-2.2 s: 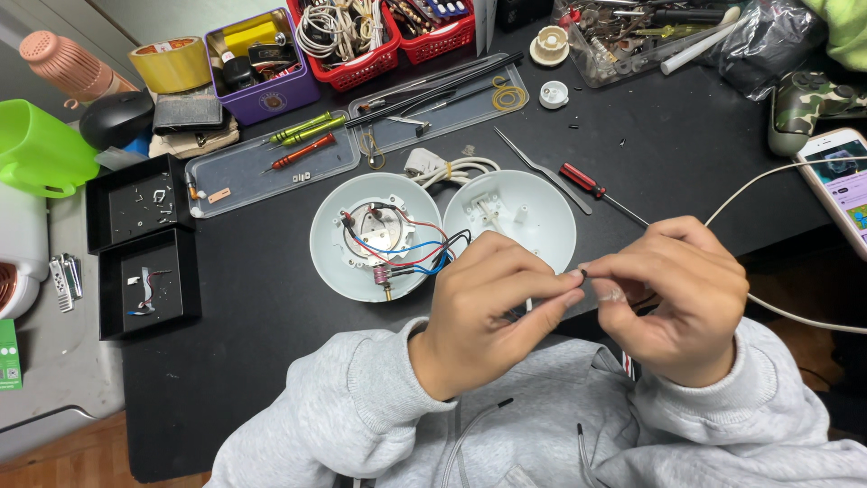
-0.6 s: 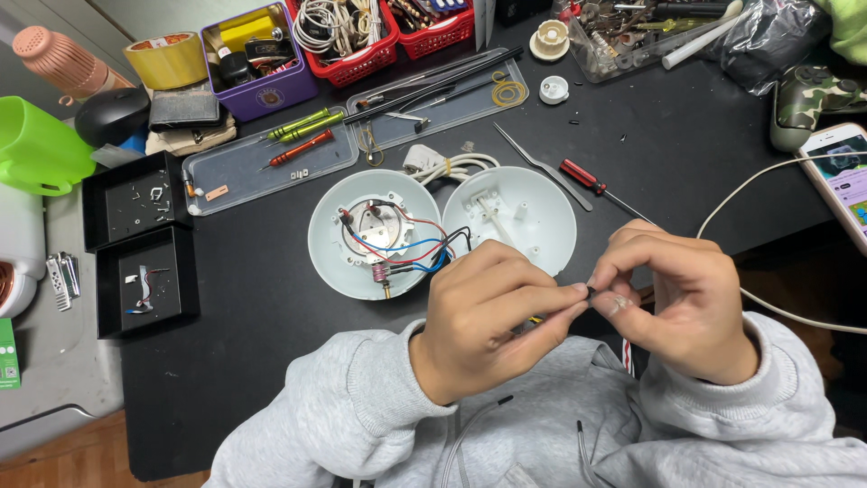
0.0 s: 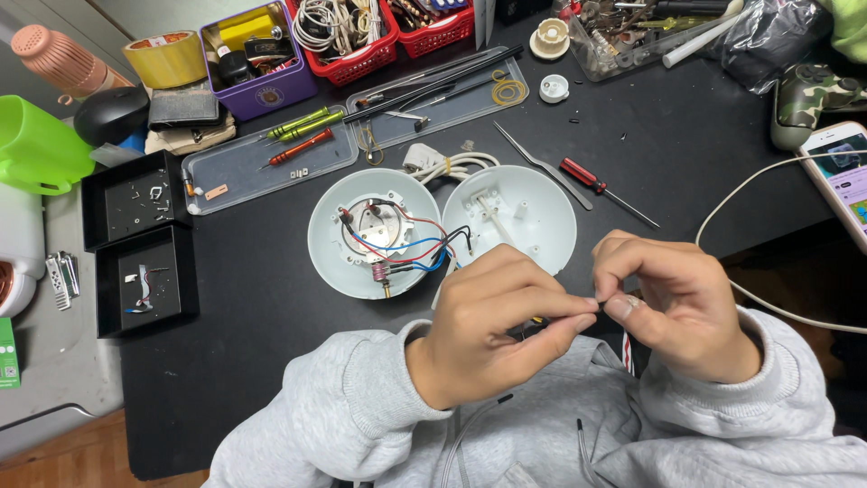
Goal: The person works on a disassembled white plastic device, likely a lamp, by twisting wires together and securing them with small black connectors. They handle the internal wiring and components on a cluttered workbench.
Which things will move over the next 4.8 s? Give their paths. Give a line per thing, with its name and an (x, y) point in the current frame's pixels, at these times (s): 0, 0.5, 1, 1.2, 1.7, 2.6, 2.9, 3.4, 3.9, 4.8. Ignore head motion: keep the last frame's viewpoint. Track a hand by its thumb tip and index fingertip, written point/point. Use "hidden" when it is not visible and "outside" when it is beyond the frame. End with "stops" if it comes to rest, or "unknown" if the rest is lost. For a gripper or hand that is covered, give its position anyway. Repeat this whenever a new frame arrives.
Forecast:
small strip of black electrical tape: (600, 305) (605, 316) (596, 299) (592, 297) (595, 298) (599, 308) (596, 302) (588, 289) (583, 283) (591, 294)
left hand: (591, 313)/(592, 308) (592, 321)/(590, 319) (581, 308)/(581, 303) (584, 307)/(582, 304) (584, 307)/(585, 302) (583, 312)/(580, 310) (581, 309)/(579, 309) (571, 295)/(582, 291) (564, 289)/(580, 282) (572, 298)/(585, 294)
right hand: (608, 294)/(605, 302) (620, 307)/(618, 315) (601, 306)/(602, 291) (593, 296)/(598, 286) (603, 291)/(604, 293) (617, 298)/(611, 305) (595, 313)/(595, 293) (592, 294)/(600, 278) (590, 279)/(607, 274) (600, 282)/(601, 287)

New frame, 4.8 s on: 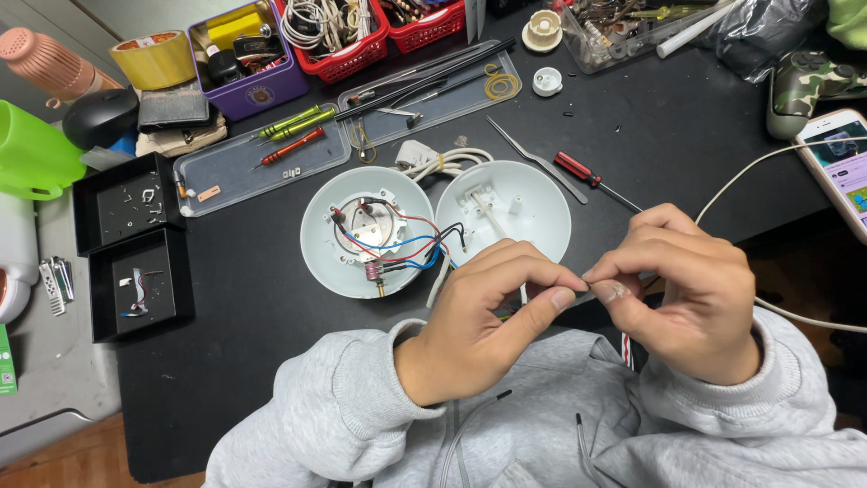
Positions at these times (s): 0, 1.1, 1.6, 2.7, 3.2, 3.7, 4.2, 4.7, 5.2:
small strip of black electrical tape: (585, 289) (602, 292) (584, 287) (581, 282) (571, 280) (543, 273) (537, 277) (553, 259) (556, 255)
left hand: (566, 293)/(579, 290) (576, 306)/(584, 296) (561, 292)/(571, 291) (559, 288)/(567, 287) (571, 302)/(572, 270) (527, 271)/(520, 271) (518, 277)/(509, 278) (488, 297)/(499, 275) (521, 297)/(512, 292)
right hand: (594, 277)/(596, 282) (621, 276)/(614, 287) (619, 280)/(588, 273) (601, 308)/(592, 262) (593, 278)/(600, 273) (558, 272)/(565, 270) (560, 271)/(560, 271) (585, 256)/(594, 267) (583, 254)/(595, 262)

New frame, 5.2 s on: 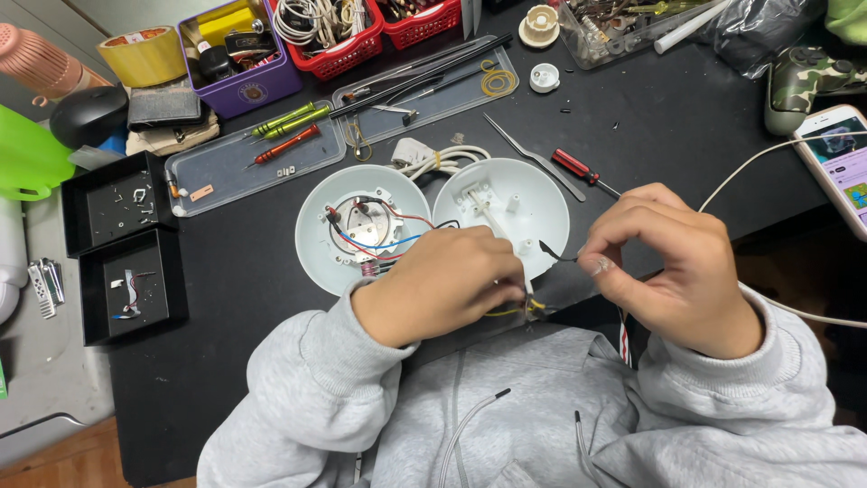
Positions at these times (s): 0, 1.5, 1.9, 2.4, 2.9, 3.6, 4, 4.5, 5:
small strip of black electrical tape: (554, 253) (536, 221) (534, 223) (534, 225) (533, 228) (539, 231) (540, 230) (540, 226) (531, 235)
bunch of yellow and dark lamp wires: (528, 306) (528, 260) stops
left hand: (519, 296)/(510, 291) (535, 233)/(528, 234) (532, 234)/(517, 230) (531, 234)/(516, 230) (532, 236)/(523, 217) (529, 236)/(524, 232) (531, 235)/(526, 230) (529, 236)/(523, 225) (528, 238)/(508, 232)
right hand: (581, 252)/(593, 261) (552, 222)/(565, 229) (554, 227)/(563, 235) (553, 226)/(562, 234) (552, 227)/(561, 234) (556, 236)/(559, 236) (560, 234)/(559, 238) (565, 218)/(565, 224) (540, 243)/(545, 251)

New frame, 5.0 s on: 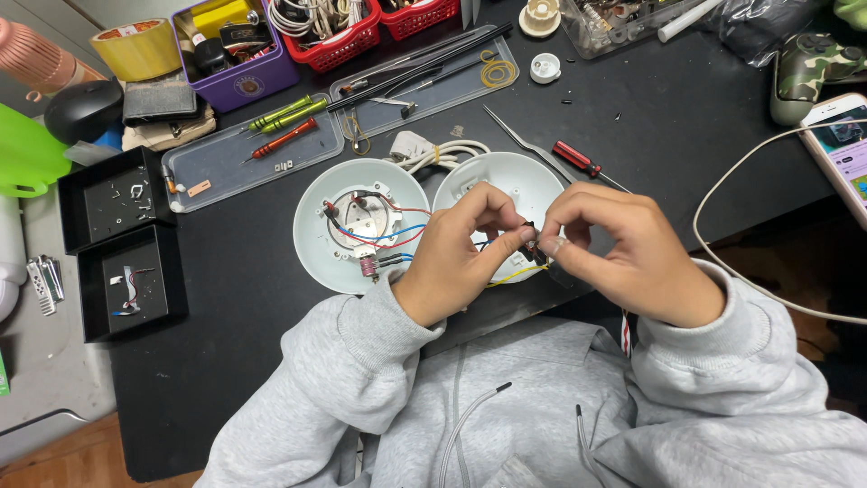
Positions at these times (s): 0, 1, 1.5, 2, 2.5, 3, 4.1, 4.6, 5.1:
left hand: (529, 233)/(509, 227) (526, 236)/(531, 220) (528, 231)/(527, 222) (525, 231)/(528, 227) (524, 234)/(531, 227) (528, 231)/(530, 227) (534, 256)/(526, 228) (529, 240)/(521, 231) (518, 231)/(518, 231)
right hand: (542, 238)/(547, 246) (548, 230)/(556, 234) (544, 243)/(548, 247) (537, 248)/(532, 242) (536, 269)/(522, 270) (533, 230)/(541, 226) (545, 228)/(539, 231) (545, 221)/(544, 225) (543, 222)/(540, 222)

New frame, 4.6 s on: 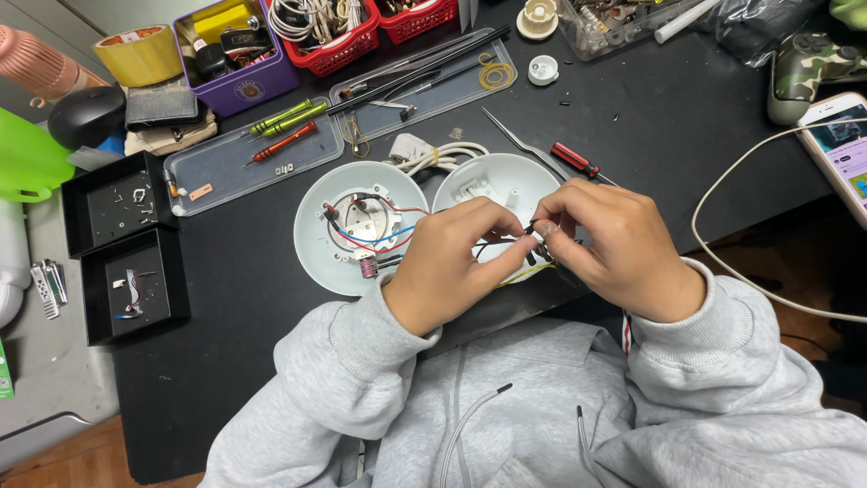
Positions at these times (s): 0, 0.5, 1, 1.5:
left hand: (527, 240)/(519, 231) (517, 231)/(517, 231) (517, 225)/(511, 226) (515, 223)/(508, 226)

